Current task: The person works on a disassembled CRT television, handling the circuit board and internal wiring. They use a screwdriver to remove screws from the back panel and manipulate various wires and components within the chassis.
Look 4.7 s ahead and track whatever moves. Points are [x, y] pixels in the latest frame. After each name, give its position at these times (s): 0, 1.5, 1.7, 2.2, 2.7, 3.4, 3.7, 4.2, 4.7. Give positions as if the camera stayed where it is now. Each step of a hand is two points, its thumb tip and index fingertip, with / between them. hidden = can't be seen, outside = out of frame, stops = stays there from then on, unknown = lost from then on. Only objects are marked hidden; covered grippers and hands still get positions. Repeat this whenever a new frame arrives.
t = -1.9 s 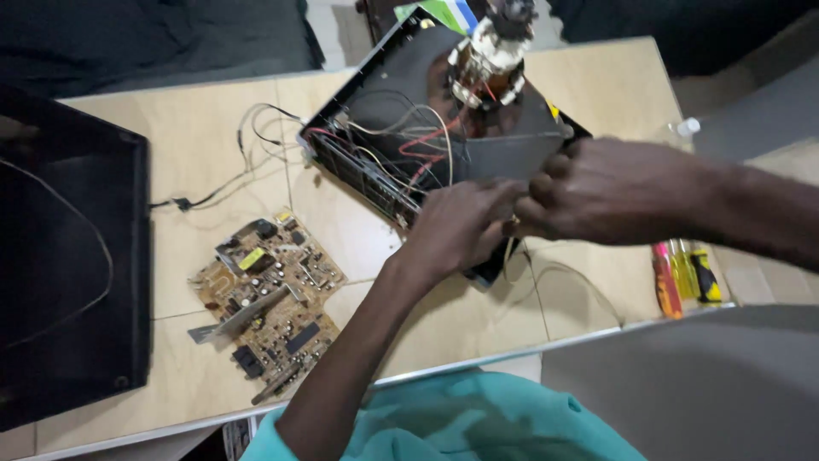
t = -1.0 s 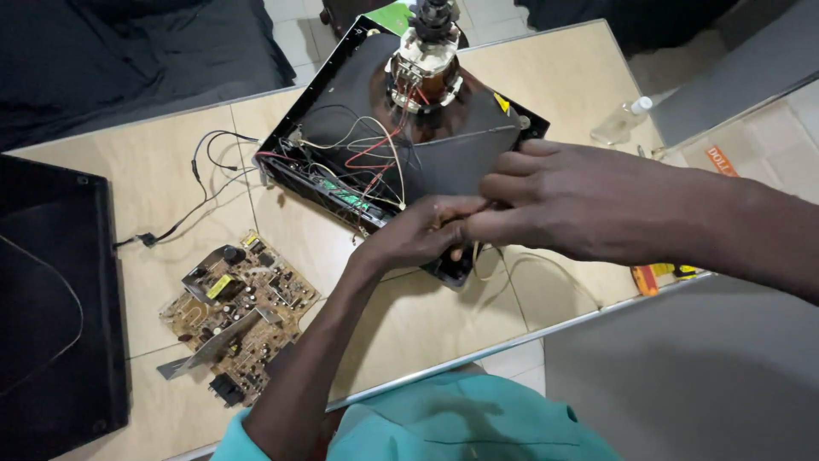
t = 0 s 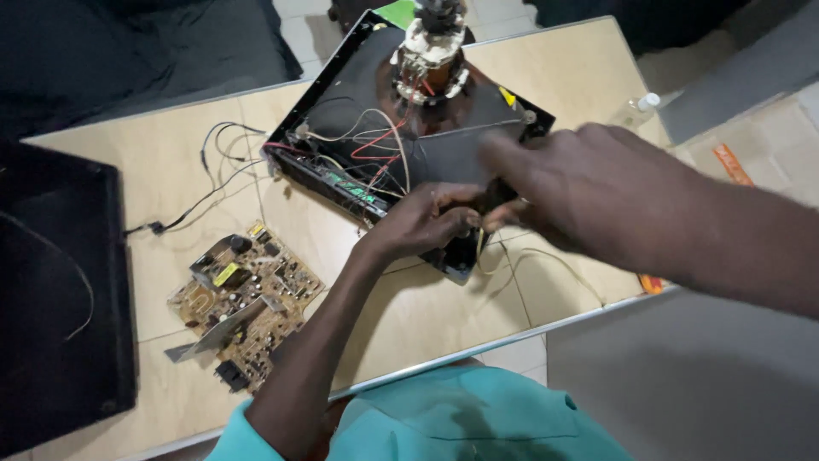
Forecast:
black-handled screwdriver: [496, 197] [495, 194] [492, 189] [490, 193] [503, 200] [516, 201] [505, 187] [494, 177] [507, 196]
left hand: [480, 214]/[489, 220] [472, 219]/[504, 212] [481, 218]/[501, 203] [480, 216]/[504, 207] [490, 225]/[504, 222] [489, 225]/[507, 218] [491, 221]/[508, 212] [490, 218]/[503, 217] [483, 220]/[495, 231]
right hand: [534, 210]/[514, 188] [490, 223]/[522, 182] [517, 223]/[486, 215] [522, 208]/[520, 185] [536, 210]/[509, 201] [538, 235]/[528, 198] [570, 193]/[522, 204] [531, 203]/[522, 181] [520, 226]/[525, 180]

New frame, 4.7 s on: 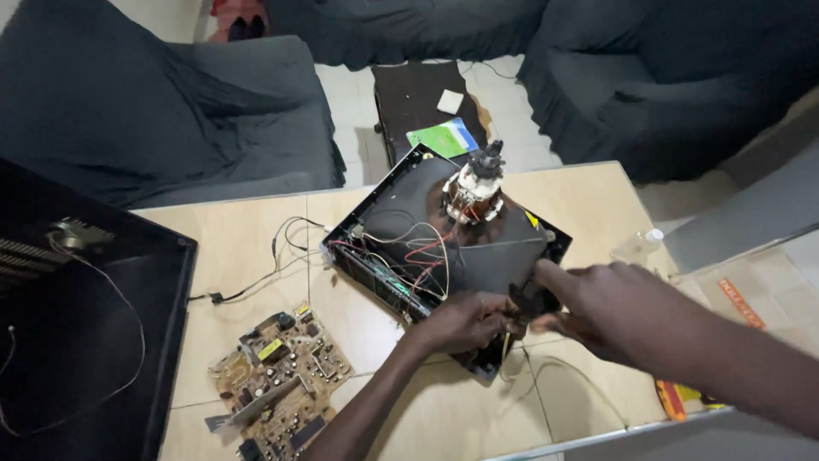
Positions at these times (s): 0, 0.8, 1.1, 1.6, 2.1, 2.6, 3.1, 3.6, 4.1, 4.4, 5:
black-handled screwdriver: [527, 301] [528, 300] [527, 292] [533, 292] [534, 291] [532, 293] [536, 294] [548, 294] [575, 290] [553, 298] [531, 297]
left hand: [505, 320]/[516, 331] [512, 320]/[519, 328] [509, 314]/[520, 318] [504, 315]/[525, 315] [503, 317]/[505, 308] [511, 314]/[528, 299] [512, 310]/[522, 301] [534, 297]/[538, 267] [550, 311]/[553, 289] [547, 310]/[530, 294] [546, 312]/[512, 299]
right hand: [539, 329]/[543, 289] [576, 306]/[543, 310] [563, 299]/[542, 296] [545, 286]/[560, 274] [537, 298]/[541, 269] [544, 300]/[535, 267] [535, 301]/[545, 265] [570, 304]/[538, 270] [564, 307]/[561, 264] [544, 315]/[539, 276] [540, 312]/[530, 284]

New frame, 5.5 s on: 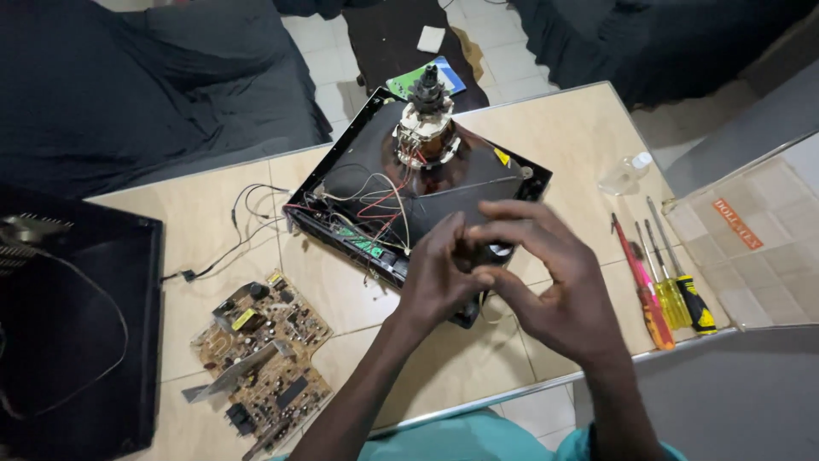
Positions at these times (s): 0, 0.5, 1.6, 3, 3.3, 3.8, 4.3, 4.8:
black-handled screwdriver: [484, 250] [470, 246] [380, 276] [589, 241] [552, 244] [551, 246] [558, 240] [563, 238]
left hand: [497, 272]/[465, 257] [458, 269]/[480, 241] [412, 296]/[406, 266] [489, 318]/[496, 302] [473, 328]/[480, 313] [474, 320]/[484, 311] stops
right hand: [479, 271]/[473, 228] [520, 258]/[523, 218] [583, 302]/[581, 293] [579, 250]/[585, 231] [542, 252]/[548, 238] [541, 255]/[546, 245] [547, 249]/[554, 241] [551, 248]/[555, 238]

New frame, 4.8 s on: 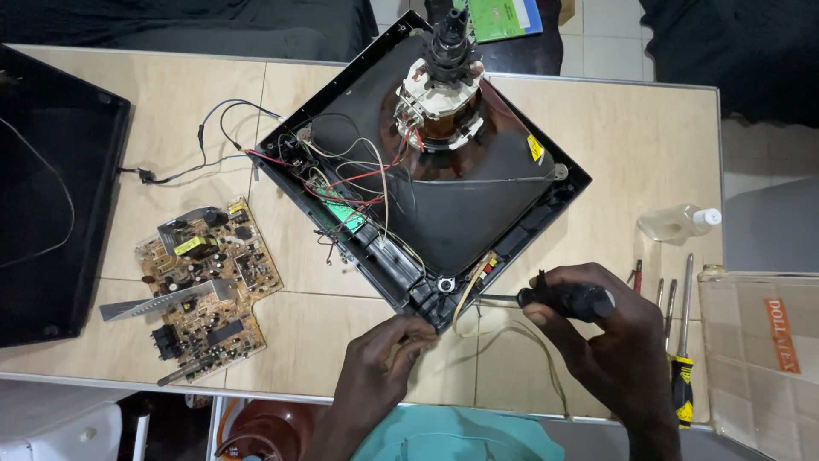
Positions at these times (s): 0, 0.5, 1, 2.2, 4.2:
black-handled screwdriver: [550, 300] [614, 330] [745, 394] [777, 222] hidden
small metal washer: hidden [492, 301] hidden [553, 320] hidden
left hand: [415, 338]/[432, 334] [433, 346]/[443, 338] [561, 334]/[567, 327] [482, 286]/[508, 268] [390, 388]/[399, 383]
right hand: [529, 307]/[542, 293] [594, 340]/[614, 310] [753, 395]/[757, 368] [741, 212]/outside [619, 244]/[631, 227]

